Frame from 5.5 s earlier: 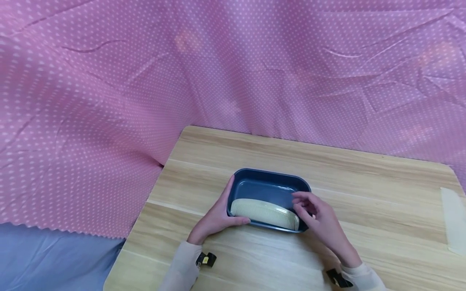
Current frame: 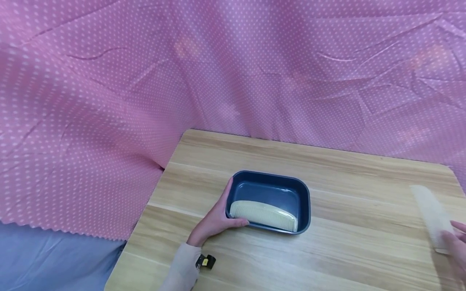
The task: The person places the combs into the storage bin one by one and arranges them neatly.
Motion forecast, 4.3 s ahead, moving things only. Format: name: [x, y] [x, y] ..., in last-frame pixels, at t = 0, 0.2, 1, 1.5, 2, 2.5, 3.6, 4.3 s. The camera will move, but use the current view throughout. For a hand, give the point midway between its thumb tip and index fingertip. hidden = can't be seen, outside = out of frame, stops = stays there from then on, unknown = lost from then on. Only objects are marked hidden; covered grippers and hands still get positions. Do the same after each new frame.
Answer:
translucent cream plastic comb: [434, 217] [425, 211] [377, 200] [354, 198] [335, 194] [320, 195] [277, 202] [262, 214]
right hand: [439, 224] [432, 220] [385, 205] [361, 200] [345, 197] [330, 197] [289, 199] [272, 206]

